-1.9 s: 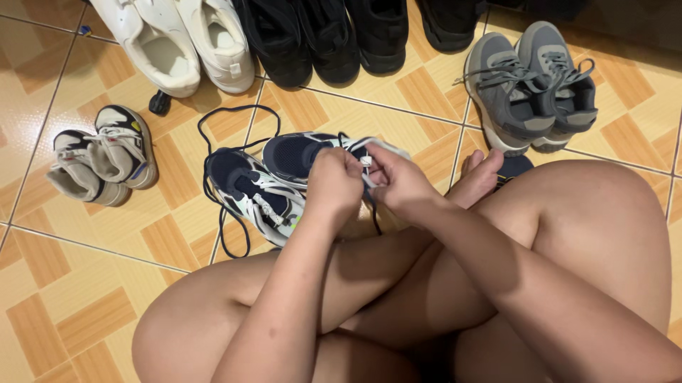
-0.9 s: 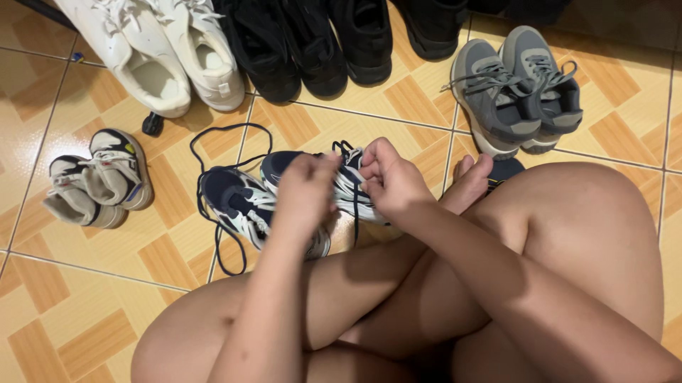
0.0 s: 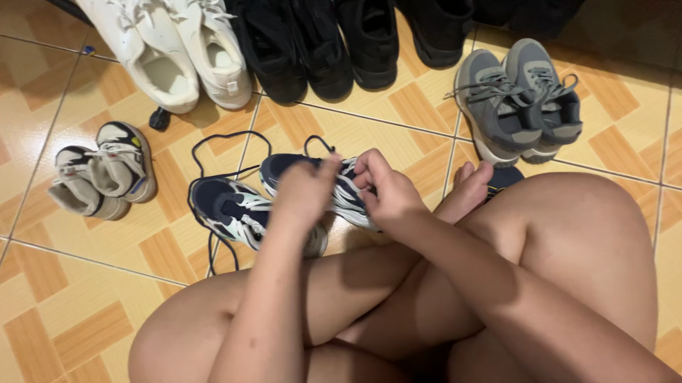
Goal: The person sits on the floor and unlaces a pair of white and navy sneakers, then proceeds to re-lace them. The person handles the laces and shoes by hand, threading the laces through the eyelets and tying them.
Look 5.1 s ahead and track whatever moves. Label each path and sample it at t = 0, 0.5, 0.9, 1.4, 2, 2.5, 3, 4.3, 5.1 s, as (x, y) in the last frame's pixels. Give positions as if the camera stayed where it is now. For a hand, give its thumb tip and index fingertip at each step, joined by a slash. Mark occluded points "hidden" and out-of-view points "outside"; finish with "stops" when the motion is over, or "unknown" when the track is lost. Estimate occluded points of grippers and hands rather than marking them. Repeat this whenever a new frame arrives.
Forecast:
white and navy sneaker: (339, 191) (338, 195) (336, 201) (338, 201) (330, 196) (336, 199) (339, 185) (342, 189) (354, 183)
navy shoelace: (328, 155) (340, 155) (344, 165) (344, 167) (325, 193) (358, 189) (356, 176) (364, 208) (360, 193)
left hand: (334, 157)/(320, 184) (312, 137)/(311, 153) (349, 171)/(333, 188) (332, 152)/(339, 175) (281, 121)/(298, 134) (327, 135)/(327, 144) (335, 191)/(337, 180) (342, 197)/(335, 193) (336, 189)/(336, 180)
right hand: (365, 194)/(361, 171) (363, 200)/(353, 178) (358, 206)/(346, 190) (352, 212)/(347, 196) (343, 235)/(339, 230) (358, 205)/(360, 174) (357, 204)/(358, 182) (356, 199)/(360, 181) (364, 152)/(366, 149)

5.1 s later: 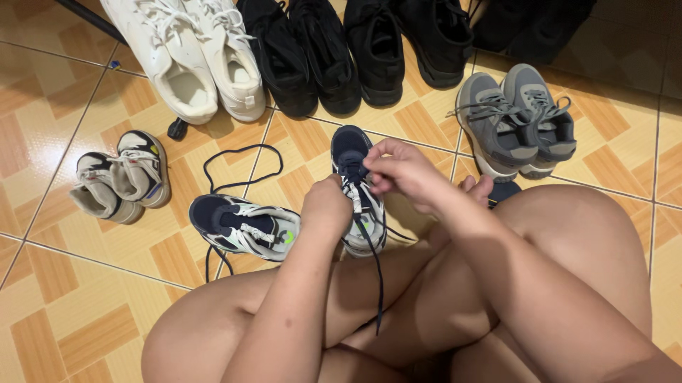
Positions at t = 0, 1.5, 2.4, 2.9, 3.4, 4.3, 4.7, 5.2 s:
navy shoelace: (364, 202) (357, 177) (355, 178) (350, 171) (348, 168) (352, 170) (355, 169) (356, 173)
left hand: (341, 197)/(341, 188) (333, 169)/(338, 178) (361, 197)/(337, 186) (335, 185)/(325, 173) (338, 193)/(326, 183) (334, 185)/(344, 163) (343, 187)/(349, 180) (345, 186)/(351, 183)
right hand: (369, 162)/(371, 160) (381, 203)/(364, 173) (364, 193)/(368, 173) (374, 171)/(379, 157) (373, 178)/(369, 162) (364, 180)/(359, 165) (370, 181)/(363, 162) (376, 185)/(363, 165)

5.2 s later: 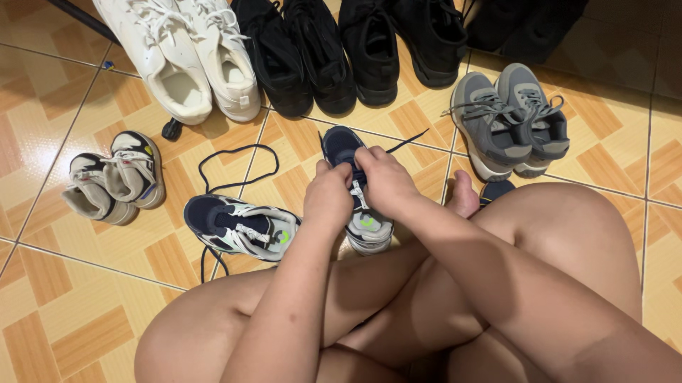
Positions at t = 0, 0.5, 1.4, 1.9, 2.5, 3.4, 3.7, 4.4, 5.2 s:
white and navy sneaker: (356, 189) (359, 188) (359, 192) (366, 190) (376, 182) (378, 186) (380, 193) (362, 185) (360, 185)
navy shoelace: (354, 172) (360, 171) (363, 179) (364, 171) (347, 169) (372, 168) (373, 170) (360, 154) (358, 162)
left hand: (343, 186)/(348, 183) (334, 188)/(339, 163) (346, 188)/(351, 184) (353, 187)/(356, 180) (191, 141)/(245, 173) (374, 193)/(362, 171) (371, 194)/(362, 177) (349, 181)/(336, 165) (347, 183)/(349, 174)
right hand: (373, 185)/(360, 165) (386, 167)/(385, 146) (371, 203)/(381, 190) (383, 184)/(384, 176) (395, 178)/(397, 171) (380, 176)/(383, 170) (379, 179)/(388, 175) (490, 106)/(475, 123) (376, 180)/(376, 167)

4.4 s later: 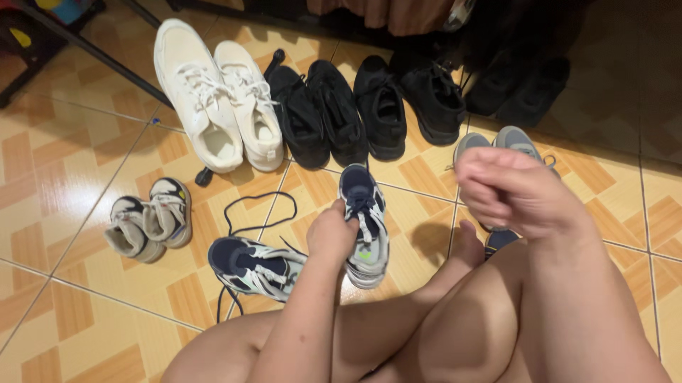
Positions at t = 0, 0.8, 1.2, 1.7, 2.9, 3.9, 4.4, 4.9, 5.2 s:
navy shoelace: (364, 200) (362, 204) (356, 205) (354, 204) (360, 206) (352, 197) (354, 204) (351, 207) (321, 200)
left hand: (353, 222)/(341, 206) (351, 223)/(353, 215) (318, 186)/(320, 194) (284, 228)/(297, 227) (319, 186)/(316, 195) (361, 222)/(349, 217) (360, 216)/(350, 224) (342, 201)/(336, 195) (217, 185)/(229, 167)
right hand: (477, 165)/(465, 179) (378, 222)/(378, 209) (390, 225)/(386, 215) (379, 219)/(381, 203) (387, 215)/(375, 209) (365, 229)/(378, 216) (366, 234)/(377, 222) (364, 237)/(375, 222) (366, 236)/(373, 217)

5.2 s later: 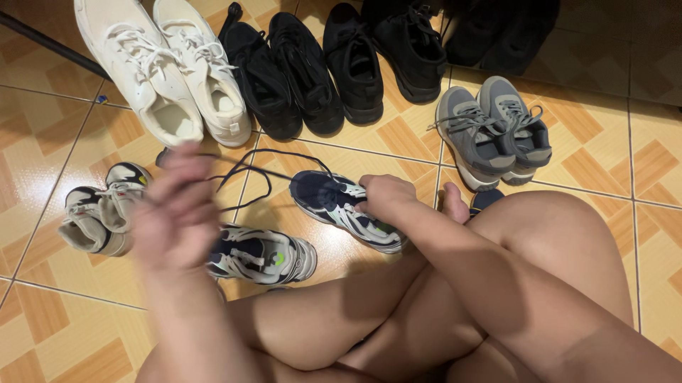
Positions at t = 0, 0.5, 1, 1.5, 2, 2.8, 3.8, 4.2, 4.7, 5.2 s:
white and navy sneaker: (350, 211) (351, 211) (350, 210) (355, 210) (348, 206) (346, 206) (338, 202) (334, 202) (323, 203) (331, 208)
navy shoelace: (298, 179) (287, 162) (292, 173) (299, 172) (341, 185) (346, 190) (345, 181) (334, 183) (313, 168) (327, 180)
left hand: (177, 174)/(188, 152) (339, 199)/(309, 183) (339, 192)/(344, 177) (342, 206)/(343, 194) (334, 203)/(336, 212) (318, 201)/(314, 197) (305, 197)/(302, 195) (304, 199)/(300, 195) (307, 190)/(291, 188) (313, 188)/(312, 185)
right hand: (356, 210)/(362, 189) (347, 191)/(344, 177) (354, 193)/(355, 181) (356, 188)/(364, 185) (358, 181)/(366, 176) (359, 177)/(359, 165) (371, 173)/(376, 185) (428, 166)/(378, 162) (364, 161)/(366, 140) (347, 202)/(349, 186)

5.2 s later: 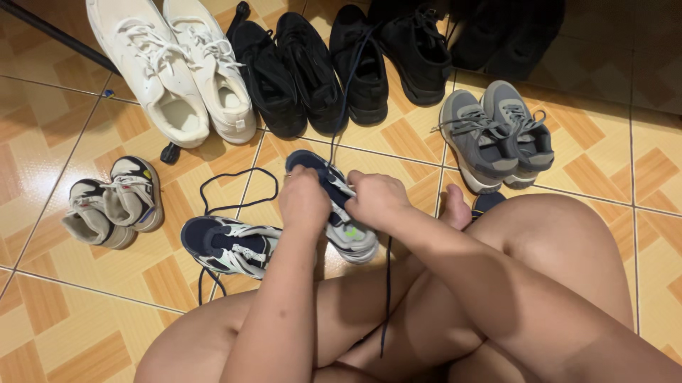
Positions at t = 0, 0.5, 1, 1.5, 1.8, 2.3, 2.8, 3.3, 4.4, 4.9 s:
white and navy sneaker: (335, 206) (350, 205) (355, 211) (352, 208) (355, 215) (348, 216) (350, 214) (353, 213) (349, 213) (364, 200)
navy shoelace: (332, 179) (337, 184) (310, 179) (345, 193) (343, 201) (349, 237) (350, 266) (345, 276) hidden (182, 287)
left hand: (318, 186)/(317, 183) (301, 172)/(307, 183) (122, 164)/(152, 166) (394, 269)/(406, 271) (349, 187)/(342, 181) (390, 302)/(390, 313) (354, 270)/(341, 295) (336, 192)/(329, 189) (252, 140)/(258, 158) (147, 133)/(175, 138)
right hand: (352, 201)/(353, 185) (375, 189)/(361, 182) (377, 196)/(367, 194) (361, 203)/(367, 186) (356, 204)/(361, 194) (355, 202)/(361, 197) (358, 200)/(365, 197) (363, 194)/(349, 180) (367, 198)/(350, 183) (384, 197)/(373, 172)

